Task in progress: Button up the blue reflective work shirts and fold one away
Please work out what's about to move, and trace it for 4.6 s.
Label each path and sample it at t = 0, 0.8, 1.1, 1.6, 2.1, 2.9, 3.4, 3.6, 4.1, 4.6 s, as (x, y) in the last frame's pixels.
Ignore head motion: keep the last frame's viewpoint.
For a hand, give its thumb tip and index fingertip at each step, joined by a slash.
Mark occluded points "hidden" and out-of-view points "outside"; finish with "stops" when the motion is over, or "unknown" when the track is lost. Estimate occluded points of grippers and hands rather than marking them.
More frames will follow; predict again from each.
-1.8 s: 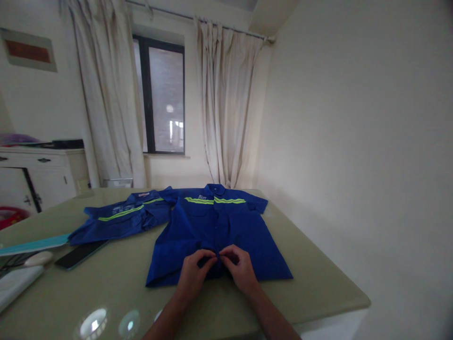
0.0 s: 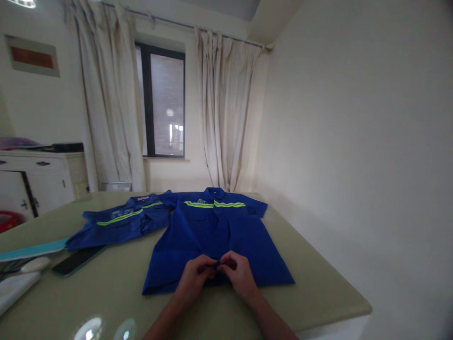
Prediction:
left hand: (213, 269)/(218, 265) (216, 266)/(216, 266) (216, 264)/(216, 265) (202, 282)/(212, 283) (208, 281)/(219, 280) (213, 248)/(216, 248) (219, 246)/(221, 251) (218, 245)/(218, 253) (214, 251)/(218, 249) (213, 251)/(218, 252)
right hand: (217, 265)/(220, 264) (219, 264)/(219, 265) (223, 264)/(221, 264) (217, 267)/(222, 271) (218, 255)/(215, 242) (225, 247)/(223, 238) (220, 249)/(226, 243) (217, 251)/(223, 245) (227, 249)/(225, 248) (222, 251)/(221, 249)

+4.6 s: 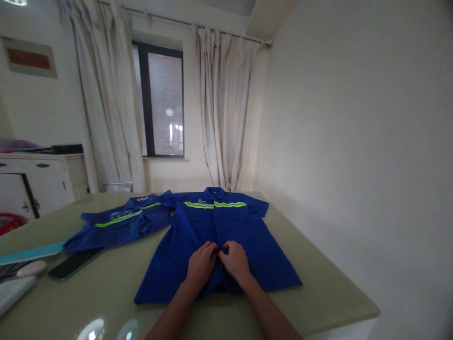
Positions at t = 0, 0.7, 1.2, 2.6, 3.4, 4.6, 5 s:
left hand: (214, 251)/(218, 253) (213, 250)/(216, 252) (212, 248)/(216, 249) (203, 255)/(206, 241) (215, 237)/(219, 234) (216, 231)/(220, 231) (215, 232)/(220, 226)
right hand: (222, 251)/(222, 250) (221, 250)/(217, 252) (218, 248)/(216, 249) (231, 242)/(224, 234) (225, 224)/(223, 228) (222, 229)/(220, 228) (221, 227)/(216, 229)

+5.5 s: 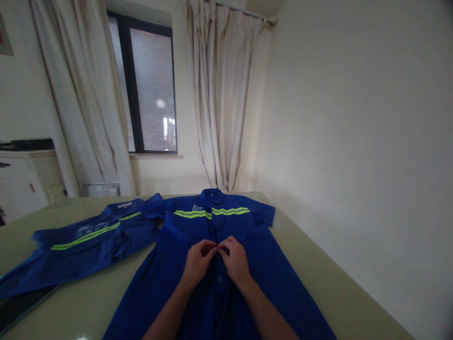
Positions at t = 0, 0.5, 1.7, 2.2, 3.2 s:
blue reflective work shirt: (218, 253) (218, 255) (219, 265) stops
right hand: (220, 249)/(216, 250) (221, 249)/(218, 251) (221, 237)/(218, 242) (220, 243)/(216, 239) (217, 242)/(215, 244)

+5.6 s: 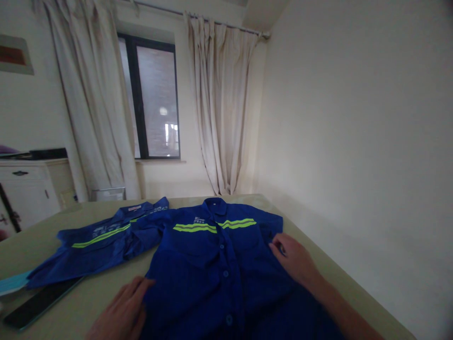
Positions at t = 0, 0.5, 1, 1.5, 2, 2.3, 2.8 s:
left hand: (164, 287)/(172, 276) (215, 257)/(219, 243) (217, 237)/(218, 236) (215, 236)/(217, 236) (215, 233)/(219, 233) stops
right hand: (267, 246)/(270, 251) (229, 234)/(225, 225) (225, 232)/(224, 233) (224, 234)/(221, 232) (221, 230)/(218, 231) (222, 233)/(219, 230) (222, 234)/(219, 233)

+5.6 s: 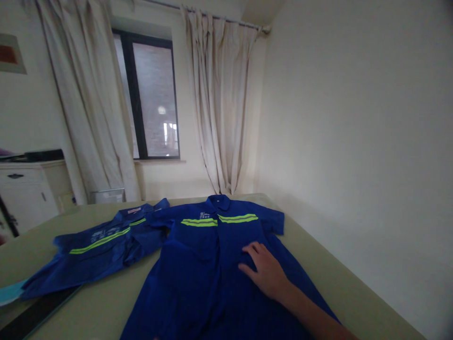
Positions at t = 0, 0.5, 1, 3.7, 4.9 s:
blue reflective work shirt: (221, 272) (224, 280) (229, 290) hidden (222, 285)

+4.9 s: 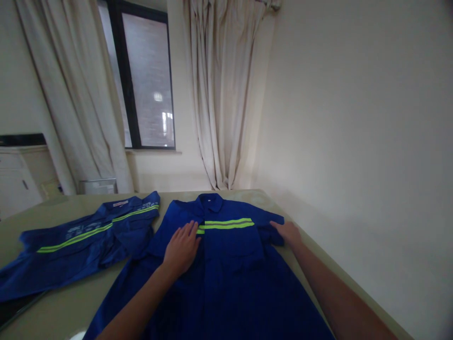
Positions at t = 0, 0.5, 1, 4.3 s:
blue reflective work shirt: (212, 283) (212, 282) (211, 280) (210, 242)
left hand: (199, 238)/(198, 225) (234, 267)/(231, 245) (270, 278)/(266, 254) (158, 218)/(150, 207)

